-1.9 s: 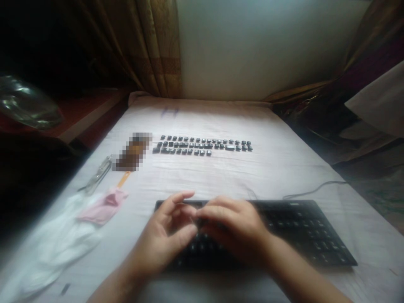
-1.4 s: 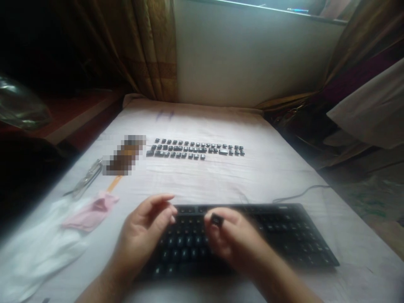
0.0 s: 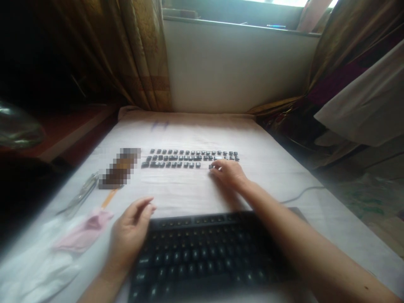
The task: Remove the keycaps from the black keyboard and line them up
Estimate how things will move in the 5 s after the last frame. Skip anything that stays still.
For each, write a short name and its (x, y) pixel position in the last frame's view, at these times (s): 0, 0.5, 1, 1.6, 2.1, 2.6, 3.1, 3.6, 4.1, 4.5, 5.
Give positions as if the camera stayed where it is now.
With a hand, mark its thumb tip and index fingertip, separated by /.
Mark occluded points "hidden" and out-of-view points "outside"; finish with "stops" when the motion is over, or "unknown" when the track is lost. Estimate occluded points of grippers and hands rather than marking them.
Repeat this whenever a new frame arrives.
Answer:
wire keycap puller with black handle: hidden hidden hidden hidden hidden hidden (271, 226) (264, 225) (262, 228) (254, 229) (252, 222)
right hand: (213, 170)/(210, 167) (206, 166)/(205, 164) (207, 168)/(205, 163) (242, 195)/(239, 199) (250, 239)/(243, 215) (265, 226)/(259, 224) (260, 223)/(254, 221) (252, 228)/(247, 231) (249, 231)/(244, 235) (245, 232)/(240, 239) (245, 229)/(242, 234)

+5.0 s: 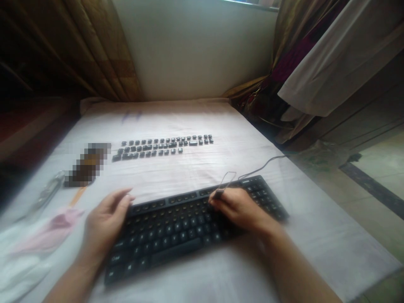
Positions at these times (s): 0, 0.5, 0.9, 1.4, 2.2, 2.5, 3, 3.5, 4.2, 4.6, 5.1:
wire keycap puller with black handle: (218, 194) (218, 193) (223, 188) (218, 193) (196, 220) (195, 222) (209, 197) (198, 211) (202, 212) (205, 221) (205, 221)
black keycap: hidden hidden hidden (208, 206) (179, 239) (177, 239) (178, 234) (169, 221) (171, 222) (173, 224) (175, 229)
left hand: (129, 198)/(127, 191) (130, 197)/(128, 191) (130, 198)/(128, 191) (134, 205)/(135, 197) (181, 243)/(182, 234) (178, 241)/(180, 233) (175, 239)/(178, 224) (165, 229)/(168, 217) (166, 230)/(170, 217) (168, 232)/(174, 218) (169, 235)/(177, 218)
right hand: (212, 200)/(211, 205) (212, 198)/(212, 206) (216, 195)/(216, 203) (210, 199)/(209, 205) (184, 230)/(179, 236) (185, 228)/(179, 234) (200, 206)/(200, 215) (202, 220)/(195, 202) (205, 217)/(203, 205) (186, 230)/(179, 220) (182, 230)/(173, 225)

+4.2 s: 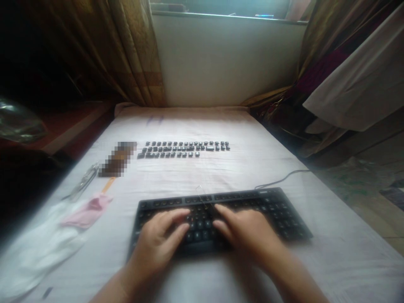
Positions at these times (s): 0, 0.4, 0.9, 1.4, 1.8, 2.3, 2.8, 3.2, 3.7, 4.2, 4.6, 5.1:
wire keycap puller with black handle: (217, 215) (219, 225) (219, 225) (219, 225) (219, 225) (219, 225) (219, 225) (219, 225) (219, 222) (247, 186) (260, 187) (251, 191)
black keycap: (189, 218) (192, 220) (194, 224) (210, 154) (204, 154) stops
left hand: (183, 225)/(187, 214) (185, 227)/(191, 216) (185, 230)/(194, 215) (135, 188)/(137, 179) (135, 185)/(136, 179) (136, 184)/(137, 179) (136, 184)/(138, 179) (137, 185)/(139, 178) (138, 186)/(140, 178) (139, 187)/(141, 179) (143, 189)/(144, 182) (144, 190)/(143, 183)
right hand: (219, 220)/(217, 209) (203, 228)/(197, 218) (199, 226)/(191, 220) (211, 157)/(210, 154) (205, 156)/(205, 153) (204, 157)/(204, 153) (211, 161)/(209, 161) (214, 206)/(220, 211) (213, 219)/(218, 222) (240, 196)/(241, 193) (249, 194)/(250, 194) (240, 197)/(243, 197)

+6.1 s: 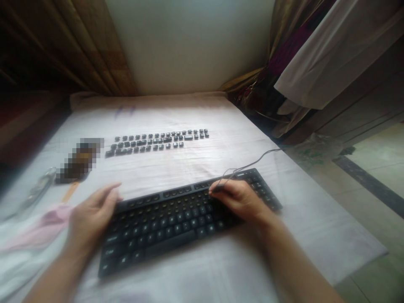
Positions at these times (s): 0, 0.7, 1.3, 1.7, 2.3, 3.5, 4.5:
wire keycap puller with black handle: (218, 189) (224, 182) (224, 183) (200, 208) (195, 232) (193, 223) (183, 206)
black keycap: hidden hidden (205, 206) (172, 232) (167, 236) (166, 219) (166, 231)
left hand: (116, 193)/(117, 185) (120, 195)/(121, 188) (125, 201)/(128, 192) (172, 235)/(174, 218) (168, 232)/(171, 223) (163, 225)/(166, 212) (165, 231)/(172, 213)
right hand: (214, 192)/(210, 194) (217, 187)/(216, 192) (213, 190)/(211, 195) (186, 216)/(182, 221) (176, 233)/(170, 236) (191, 199)/(182, 196) (174, 231)/(166, 222)

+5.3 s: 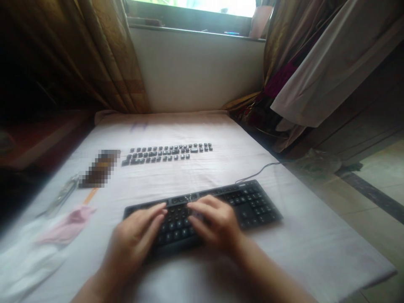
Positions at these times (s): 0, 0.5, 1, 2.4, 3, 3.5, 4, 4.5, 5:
black keyboard: (198, 216) (198, 216) (198, 216) (198, 216) (200, 232) (205, 227) (183, 219) (182, 217) (175, 213)
wire keycap puller with black handle: (193, 208) (193, 208) (193, 208) (198, 216) (235, 189) (283, 182) (274, 184) (273, 163) (259, 166)
black keycap: (189, 211) (196, 157) (193, 156) stops
left hand: (158, 220)/(163, 207) (123, 197)/(124, 190) (123, 195)/(125, 191) (126, 197)/(128, 190) (131, 208)/(127, 196) (125, 218)/(122, 203) unknown
right hand: (194, 214)/(187, 207) (198, 160)/(196, 157) (193, 159)/(193, 155) (199, 216)/(190, 214) (230, 186)/(224, 187) (262, 178)/(263, 182) (257, 176)/(252, 184) (255, 159)/(251, 166) (246, 167)/(243, 174)

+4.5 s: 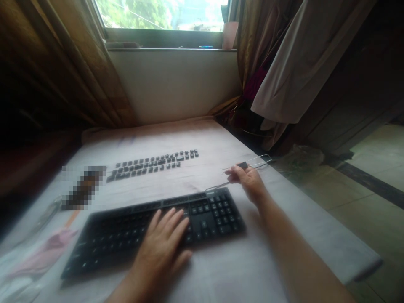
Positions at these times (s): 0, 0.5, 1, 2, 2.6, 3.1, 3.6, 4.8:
wire keycap puller with black handle: (242, 167) (234, 174) (230, 173) (218, 187) (216, 188) (214, 187) (225, 176) (208, 199)
black keycap: hidden hidden hidden hidden hidden hidden (213, 190) (194, 209)
left hand: (183, 246)/(187, 220) (184, 242)/(191, 221) (185, 240)/(191, 221) (185, 239)/(191, 221) (185, 239)/(191, 220) (185, 238)/(191, 220) (185, 238)/(191, 220) (194, 214)/(195, 211)
right hand: (230, 163)/(229, 170) (225, 171)/(224, 179) (220, 174)/(221, 176) (211, 189)/(209, 192) (210, 191)/(208, 194) (209, 191)/(208, 193) (213, 180)/(215, 184) (198, 204)/(195, 205)

